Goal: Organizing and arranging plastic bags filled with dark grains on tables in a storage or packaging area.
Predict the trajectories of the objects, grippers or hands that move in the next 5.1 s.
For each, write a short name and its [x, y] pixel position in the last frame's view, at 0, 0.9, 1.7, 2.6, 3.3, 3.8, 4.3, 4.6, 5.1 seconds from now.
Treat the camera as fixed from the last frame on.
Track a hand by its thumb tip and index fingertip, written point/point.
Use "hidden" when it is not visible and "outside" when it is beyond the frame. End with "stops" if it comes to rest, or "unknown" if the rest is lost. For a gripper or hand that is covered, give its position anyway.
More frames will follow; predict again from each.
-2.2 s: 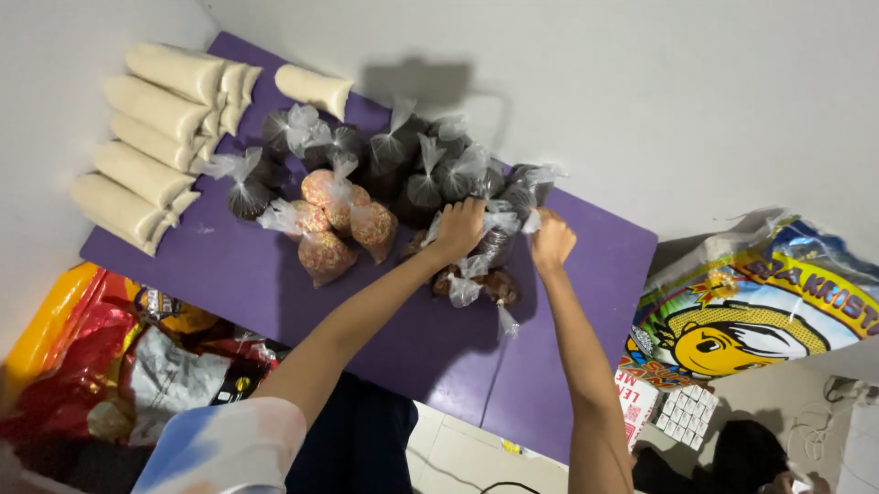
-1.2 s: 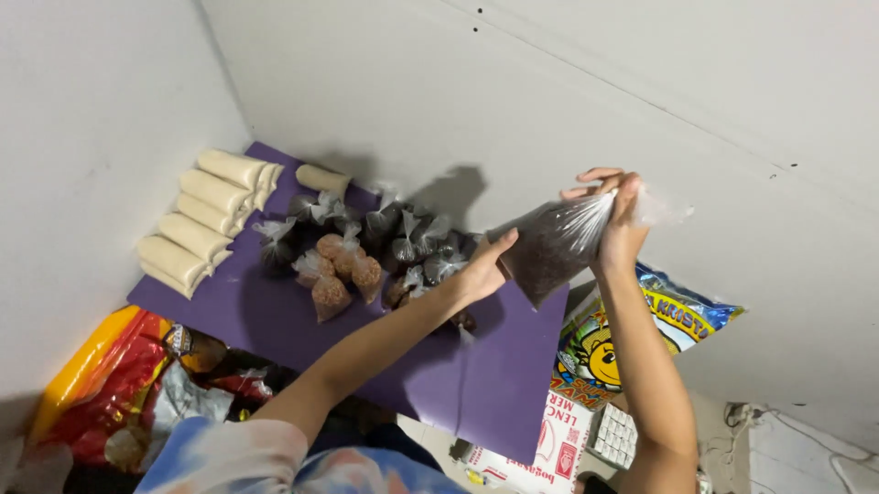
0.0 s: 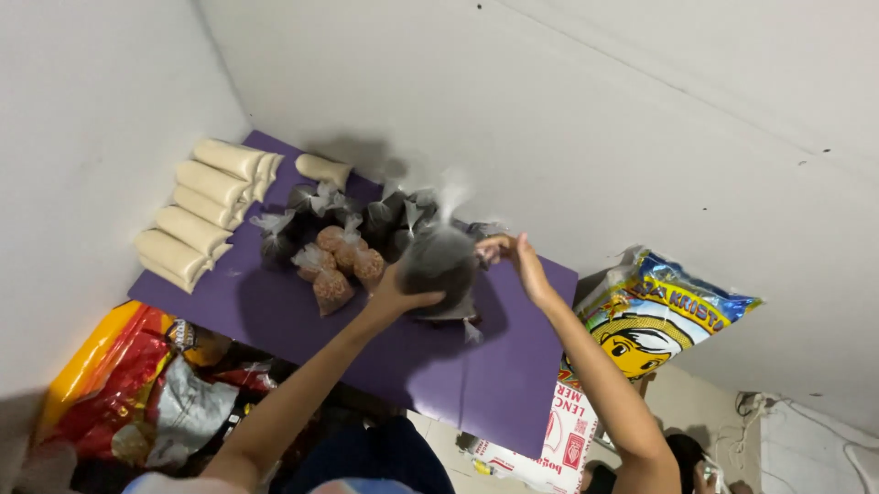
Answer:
clear knotted bag of dark grains: [439, 268] [327, 266] [352, 227] [317, 194] hidden hidden hidden hidden hidden
clear knotted bag of dark grains: hidden [445, 258] [541, 142] [484, 239] outside hidden hidden hidden hidden
left hand: [447, 300]/[432, 255] [338, 285]/[319, 257] [356, 256]/[324, 215] [344, 259]/[293, 187] unknown
right hand: [514, 236]/[483, 250] [455, 261]/[462, 263] [597, 89]/[579, 94] [574, 72]/[518, 118] outside unknown

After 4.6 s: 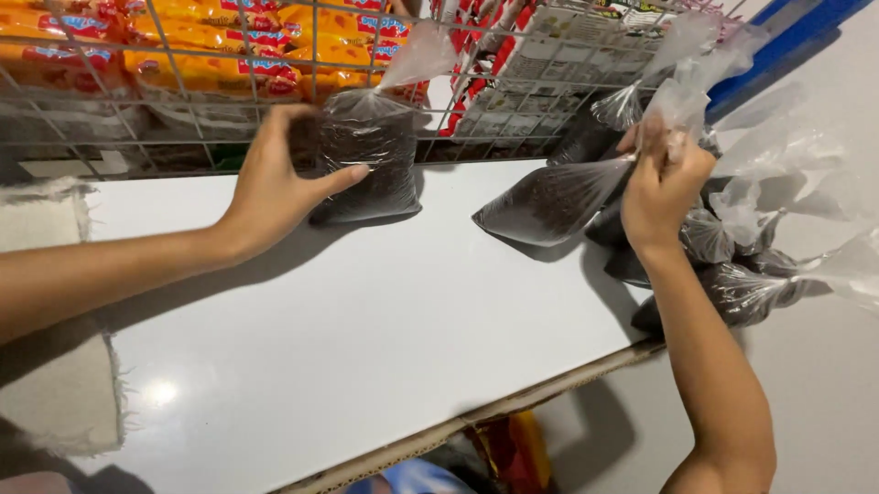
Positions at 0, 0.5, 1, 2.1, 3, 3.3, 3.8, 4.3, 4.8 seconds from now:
clear knotted bag of dark grains: [547, 206] [515, 239] [507, 221] [500, 217] [493, 217] [490, 222] [495, 220] [524, 155] [557, 133]
left hand: [366, 173]/[320, 113] [496, 304]/[500, 213] [493, 280]/[487, 211] [495, 255]/[487, 224] [501, 268]/[490, 216] [497, 257]/[487, 227] [494, 272]/[489, 189] [484, 243]/[472, 161] [511, 209]/[550, 206]
right hand: [651, 110]/[617, 153] [611, 139]/[562, 151] [510, 263]/[504, 203] [505, 229]/[515, 200] [549, 223]/[507, 162] [511, 183]/[490, 163] [555, 125]/[524, 150] [585, 55]/[557, 97] [593, 44]/[586, 85]

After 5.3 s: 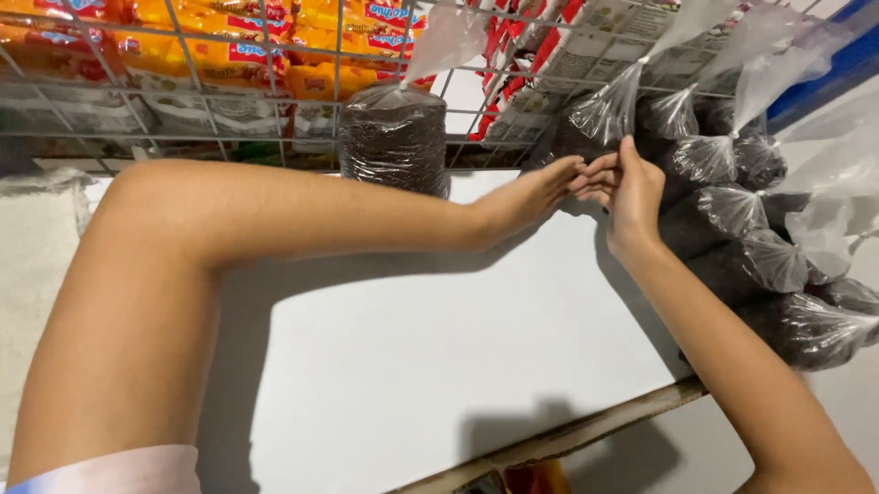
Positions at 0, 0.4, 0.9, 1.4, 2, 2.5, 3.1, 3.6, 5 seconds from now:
clear knotted bag of dark grains: [394, 144] [394, 144] [394, 144] [394, 144] [394, 144] [394, 144] [394, 144] [383, 167] [521, 252]
clear knotted bag of dark grains: [588, 134] [578, 130] [582, 129] [587, 127] [586, 134] [607, 127] [574, 133] stops
left hand: [532, 206]/[567, 196] [528, 200]/[562, 180] [537, 202]/[549, 191] [530, 186]/[569, 189] [546, 177]/[588, 185] [562, 191]/[608, 200] [563, 211]/[609, 197] [408, 94]/[321, 83] [508, 264]/[505, 153]
right hand: [627, 137]/[589, 170] [679, 114]/[601, 157] [666, 133]/[597, 163] [642, 133]/[589, 164] [714, 113]/[657, 135] [703, 121]/[651, 146] [691, 124]/[655, 138] [605, 143]/[558, 167] [591, 154]/[569, 162]

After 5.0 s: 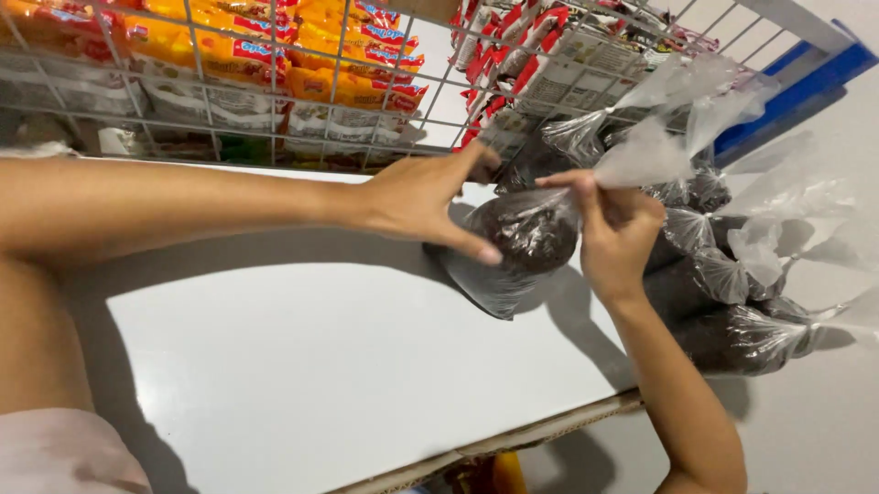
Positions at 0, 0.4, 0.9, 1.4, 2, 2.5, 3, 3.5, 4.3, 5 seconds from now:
clear knotted bag of dark grains: [511, 250] [517, 247] [582, 207] [589, 192] [595, 198] [590, 195] stops
left hand: [497, 265]/[496, 165] [491, 295]/[499, 213] [561, 266]/[541, 206] [574, 243]/[544, 195] [563, 246]/[557, 178] [547, 241]/[523, 213] [549, 240]/[522, 208] [540, 233]/[523, 196] [544, 236]/[523, 193] [550, 290]/[572, 270]
right hand: [573, 169]/[553, 176] [569, 166]/[546, 171] [632, 123]/[609, 152] [732, 107]/[704, 125] [589, 237]/[566, 250] [580, 259]/[561, 248] [567, 253]/[553, 249] [567, 247]/[563, 251] [585, 238]/[575, 237] [610, 197]/[571, 199]

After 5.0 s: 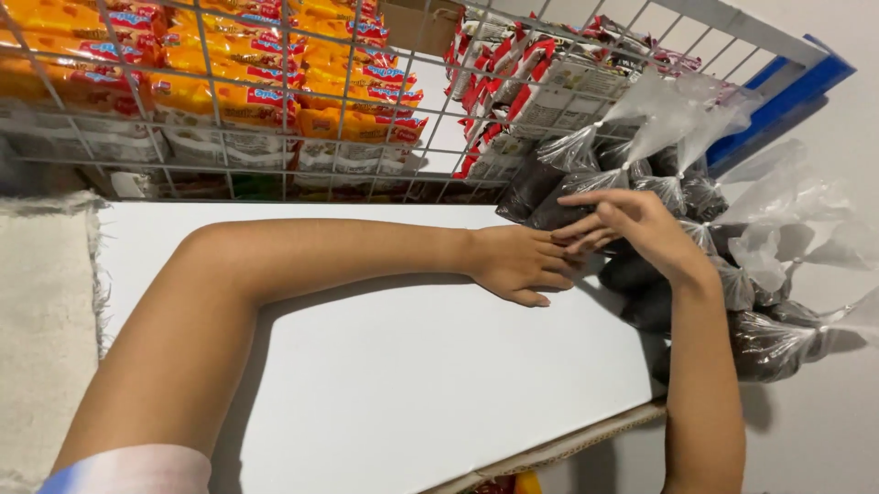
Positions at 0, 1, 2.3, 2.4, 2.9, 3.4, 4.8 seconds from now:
left hand: [549, 305]/[569, 285] [551, 258]/[564, 258] [543, 258]/[560, 261] [543, 262]/[567, 263] [564, 270]/[594, 275] outside outside
right hand: [599, 212]/[562, 215] [642, 200]/[578, 237] [642, 263]/[613, 270] [630, 350]/[640, 354] outside outside outside

